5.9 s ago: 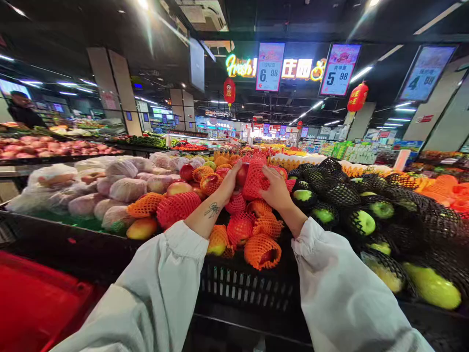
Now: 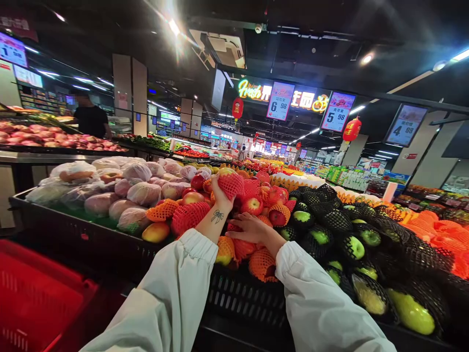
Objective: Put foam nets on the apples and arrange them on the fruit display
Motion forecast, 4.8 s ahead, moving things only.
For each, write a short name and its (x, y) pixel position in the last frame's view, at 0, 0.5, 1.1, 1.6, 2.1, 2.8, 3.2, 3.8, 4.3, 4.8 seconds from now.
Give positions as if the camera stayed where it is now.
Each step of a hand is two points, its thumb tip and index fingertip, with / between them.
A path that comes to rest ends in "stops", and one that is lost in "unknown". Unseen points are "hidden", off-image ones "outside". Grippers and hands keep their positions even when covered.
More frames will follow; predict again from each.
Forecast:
yellow-red apple in red foam net: (230, 184) (243, 183) (256, 190) (257, 191) (258, 192) (256, 194) (259, 192) (262, 194) (260, 193) (259, 198)
left hand: (215, 171)/(225, 174) (233, 169)/(236, 171) (257, 192)/(254, 185) (258, 192)/(253, 182) (257, 186)/(256, 185) (251, 190)/(253, 184) (257, 192)/(256, 185) (257, 192)/(257, 189) (259, 191)/(253, 182) (257, 188)/(259, 190)
right hand: (227, 236)/(225, 225) (243, 207)/(242, 207) (272, 190)/(271, 194) (270, 191)/(267, 193) (259, 205)/(262, 196) (257, 207)/(260, 195) (258, 204)/(263, 189) (260, 202)/(264, 190) (260, 203)/(265, 194) (258, 208)/(260, 196)

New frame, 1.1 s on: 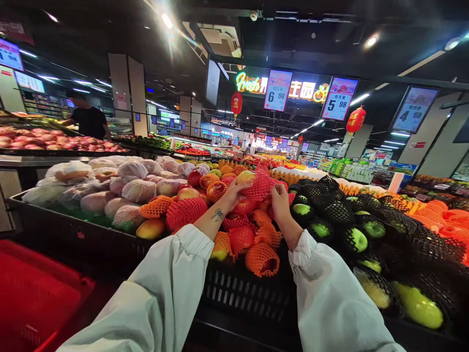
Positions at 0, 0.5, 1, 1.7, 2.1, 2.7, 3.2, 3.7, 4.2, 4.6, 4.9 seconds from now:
yellow-red apple in red foam net: (253, 184) (253, 185) (254, 186) (252, 188) (256, 186) (259, 187) (257, 186) (256, 192) (256, 193) (257, 195) (262, 188)
left hand: (253, 185)/(250, 178) (254, 185)/(249, 176) (252, 179)/(253, 178) (246, 183)/(249, 177) (252, 185)/(252, 178) (252, 185)/(254, 183) (255, 184)/(249, 176) (253, 181)/(255, 184) (258, 186)/(257, 186) (253, 180)/(249, 185) (251, 178)/(248, 182)
right hand: (269, 183)/(269, 188) (267, 184)/(263, 186) (256, 199)/(259, 189) (254, 201)/(256, 188) (255, 198)/(260, 183) (257, 196)/(261, 183) (257, 197)/(262, 188) (255, 202)/(257, 189) (252, 204)/(260, 187) (251, 202)/(259, 189) (257, 194)/(268, 182)

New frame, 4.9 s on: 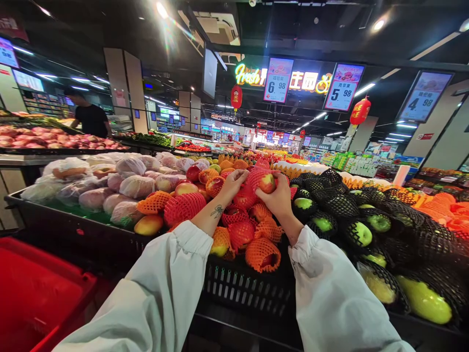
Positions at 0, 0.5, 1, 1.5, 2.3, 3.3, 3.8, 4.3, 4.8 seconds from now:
yellow-red apple in red foam net: (262, 182) (264, 179) (258, 176) (260, 177) (281, 176) (261, 187) stops
red foam net: hidden hidden hidden hidden (243, 184) (228, 174) (226, 178) (237, 178) (250, 178)
left hand: (251, 172)/(247, 176) (255, 176)/(262, 184) (257, 180)/(252, 168) (261, 185)/(256, 172) (243, 184)/(243, 179) (216, 168)/(216, 160) (226, 166)/(224, 164) unknown
right hand: (257, 188)/(268, 175) (258, 189)/(272, 174) (263, 185)/(266, 174) (252, 186)/(272, 162) (266, 177)/(292, 167) (260, 197)/(260, 175) (254, 205)/(252, 181) (254, 194)/(260, 170) (252, 187)/(249, 179)

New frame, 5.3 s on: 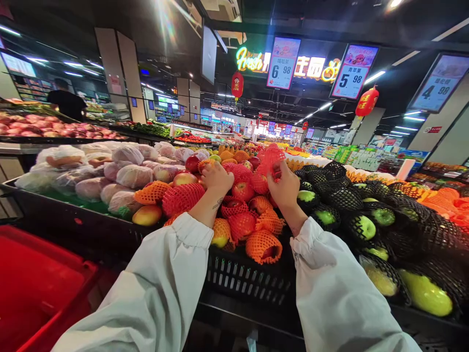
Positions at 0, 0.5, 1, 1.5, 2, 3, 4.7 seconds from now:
red foam net: (270, 160) (307, 166) (299, 167) (286, 167) (287, 168) (290, 167) (268, 175)
apple in orange foam net: (212, 174) (211, 172) (224, 154) (245, 167) (248, 170) (247, 168) hidden
red apple: (185, 179) (185, 179) (185, 179) (185, 179) (185, 179) hidden (255, 174)
left hand: (229, 173)/(219, 165) (231, 179)/(210, 166) (234, 160)/(214, 142) (253, 174)/(240, 161) (251, 171)/(248, 161) unknown
right hand: (269, 171)/(270, 170) (301, 162)/(302, 164) (295, 162)/(294, 172) (276, 167)/(282, 175) (276, 167)/(282, 175) (284, 170)/(287, 161) (255, 183)/(253, 167)

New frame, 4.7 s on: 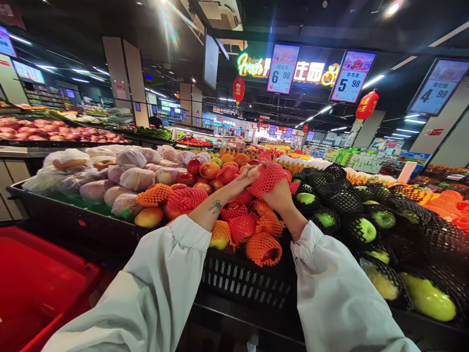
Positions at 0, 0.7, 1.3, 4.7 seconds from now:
red foam net: (268, 178) (243, 170) (253, 170) (244, 206)
red apple: (255, 177) (240, 171) (249, 171) (250, 203)
right hand: (255, 186)/(252, 170) (255, 182)/(248, 181) (263, 178)/(269, 165) (253, 178)/(253, 172)

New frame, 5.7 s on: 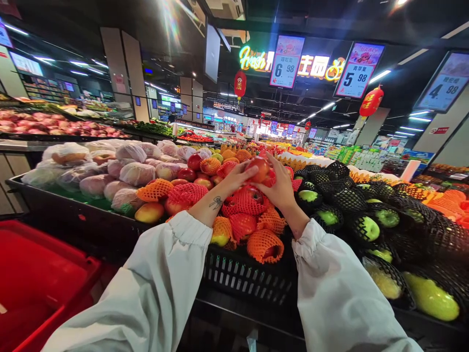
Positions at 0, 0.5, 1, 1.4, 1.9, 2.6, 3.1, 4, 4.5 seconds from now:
red-yellow apple: (256, 170) (274, 169) (277, 169) (276, 168) (258, 179) (269, 174) (266, 177) (254, 168) (256, 170)
red foam net: (229, 169) (229, 169) (238, 161) (245, 155) (257, 163) (264, 165) (261, 169) (257, 164) (258, 166)
right hand: (251, 180)/(260, 156) (259, 174)/(277, 157) (262, 171)/(281, 157) (259, 172)/(278, 157) (244, 191)/(256, 170) (257, 179)/(269, 173) (256, 185)/(264, 172) (261, 178)/(261, 161) (254, 185)/(262, 162)

